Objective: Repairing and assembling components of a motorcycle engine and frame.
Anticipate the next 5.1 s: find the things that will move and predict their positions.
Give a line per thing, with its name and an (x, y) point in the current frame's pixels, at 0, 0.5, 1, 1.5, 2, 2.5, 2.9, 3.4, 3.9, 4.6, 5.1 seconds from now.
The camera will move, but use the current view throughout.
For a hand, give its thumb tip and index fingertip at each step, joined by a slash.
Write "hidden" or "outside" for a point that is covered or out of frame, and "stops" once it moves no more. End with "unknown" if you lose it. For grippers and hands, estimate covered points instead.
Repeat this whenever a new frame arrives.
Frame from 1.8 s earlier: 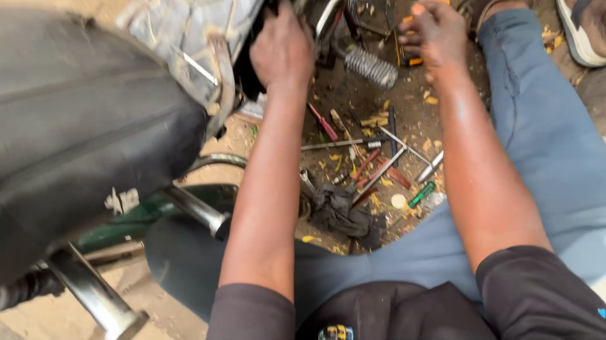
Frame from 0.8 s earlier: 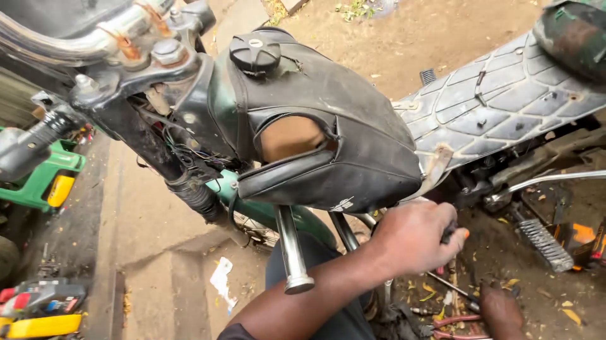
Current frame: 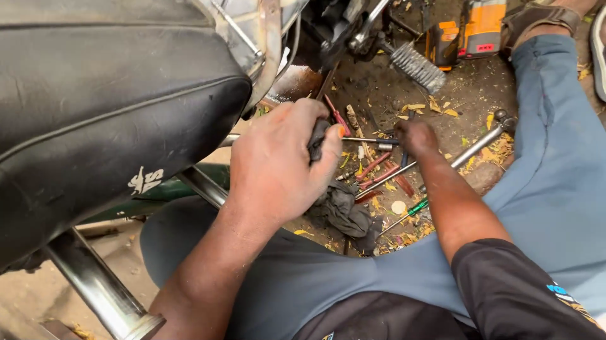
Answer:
small black engine part: (317, 139) (332, 132) (314, 65) (316, 41) (315, 47) (319, 50) hidden hidden hidden hidden hidden
left hand: (338, 129)/(321, 118) (352, 125)/(337, 112) (399, 25)/(382, 14) outside outside outside outside outside outside stops
right hand: (398, 133)/(397, 127) (390, 139)/(394, 133) (381, 131)/(379, 135) (401, 78)/(395, 70) outside outside outside outside outside outside outside

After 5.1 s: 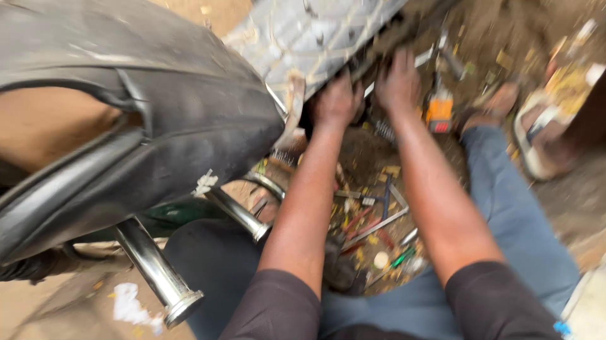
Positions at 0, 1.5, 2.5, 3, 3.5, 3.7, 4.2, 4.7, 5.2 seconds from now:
left hand: (360, 83)/(345, 65) (358, 107)/(344, 97) (359, 105)/(336, 105) (359, 105)/(337, 105) (349, 115)/(339, 105) (351, 111)/(337, 106) stops
right hand: (385, 65)/(397, 51) (417, 81)/(417, 68) (353, 132)/(355, 125) (351, 132)/(352, 126) (349, 133)/(352, 129) (349, 132)/(351, 128) (350, 127)/(349, 126) stops

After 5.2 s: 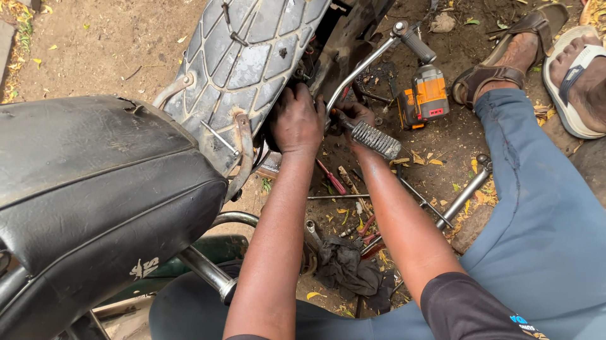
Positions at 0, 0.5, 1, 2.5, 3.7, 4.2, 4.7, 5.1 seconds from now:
silver T-handle socket wrench: (373, 245) (373, 245) (373, 245) hidden (371, 187) (370, 150) (380, 158) (378, 155)
left hand: (320, 98)/(302, 95) (318, 99)/(301, 96) (318, 98)/(300, 94) (316, 100)/(302, 87) (366, 170)/(354, 164) (366, 106)/(379, 113) (370, 104)/(382, 102) (370, 105)/(381, 101)
right hand: (335, 108)/(335, 107) (335, 110)/(336, 108) (334, 109)/(334, 107) (344, 101)/(351, 94) (407, 153)/(409, 150) (441, 136)/(433, 128) (432, 151)/(423, 128) (435, 159)/(426, 130)

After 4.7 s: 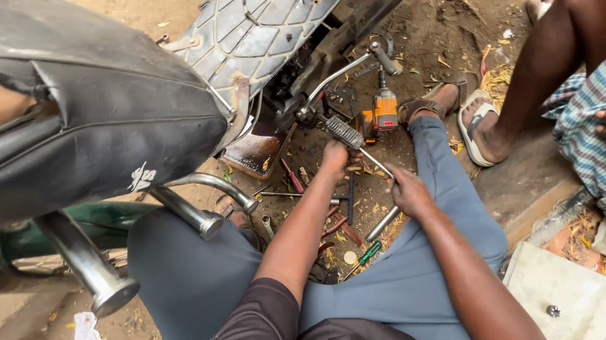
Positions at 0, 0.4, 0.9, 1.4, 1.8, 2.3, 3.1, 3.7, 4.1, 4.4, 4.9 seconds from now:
silver T-handle socket wrench: (376, 162) (374, 161) (374, 162) (373, 161) (373, 158) (367, 162) (367, 161) (374, 169) (377, 161) (414, 162) (377, 118)
left hand: (348, 140)/(358, 140) (348, 141)/(356, 139) (346, 140)/(354, 141) (345, 142)/(353, 142) (347, 138)/(355, 138) (356, 140)/(365, 144) (355, 143)/(362, 141) (351, 142)/(357, 148) (353, 136)/(360, 139) (413, 155)/(418, 156) (386, 106)/(395, 109)
right hand: (392, 182)/(387, 164) (393, 189)/(390, 165) (387, 192)/(387, 172) (392, 189)/(391, 171) (391, 190)/(391, 172) (409, 177)/(401, 172) (390, 188)/(391, 173) (375, 201)/(391, 172) (381, 173)/(381, 183) (439, 197)/(435, 191) (422, 161)/(426, 139)

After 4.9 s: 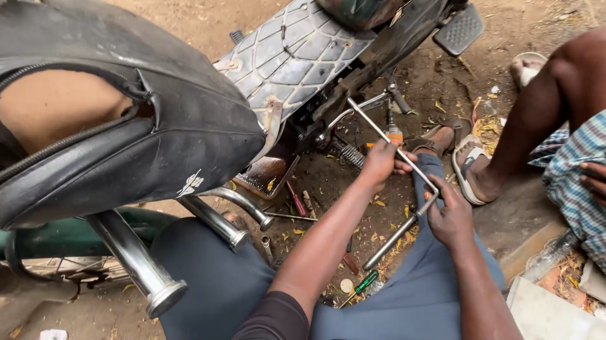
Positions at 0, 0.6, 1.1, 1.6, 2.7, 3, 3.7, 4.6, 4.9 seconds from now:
silver T-handle socket wrench: (396, 149) (385, 138) (381, 133) (382, 132) (377, 134) (383, 128) (383, 128) (385, 130) (380, 128)
left hand: (395, 140)/(402, 143) (388, 131)/(397, 132) (388, 126)/(396, 130) (388, 118)/(393, 123) (385, 118)/(391, 124) (386, 113)/(392, 120) stops
right hand: (426, 195)/(432, 175) (422, 190)/(425, 167) (420, 177)/(421, 167) (407, 211)/(399, 195) (419, 181)/(440, 167) (430, 170)/(430, 180) (442, 162)/(434, 175) (448, 162)/(438, 178) (401, 183)/(423, 154)

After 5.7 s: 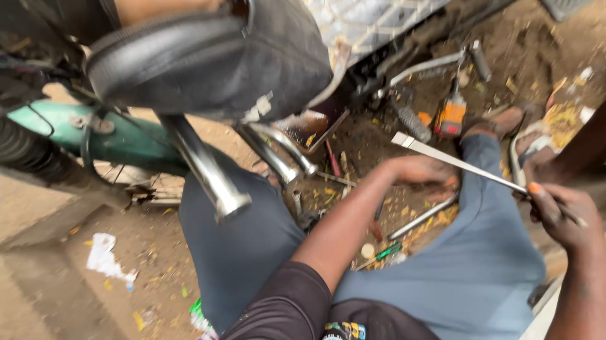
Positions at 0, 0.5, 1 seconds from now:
silver T-handle socket wrench: (469, 168) (405, 207) (440, 207)
black and silver metal component: hidden (348, 231) (360, 207)
left hand: (447, 173)/(444, 179) (344, 232)/(336, 216) (365, 178)/(365, 181)
right hand: (528, 183)/(526, 195) (423, 190)/(430, 198) (379, 184)/(365, 193)

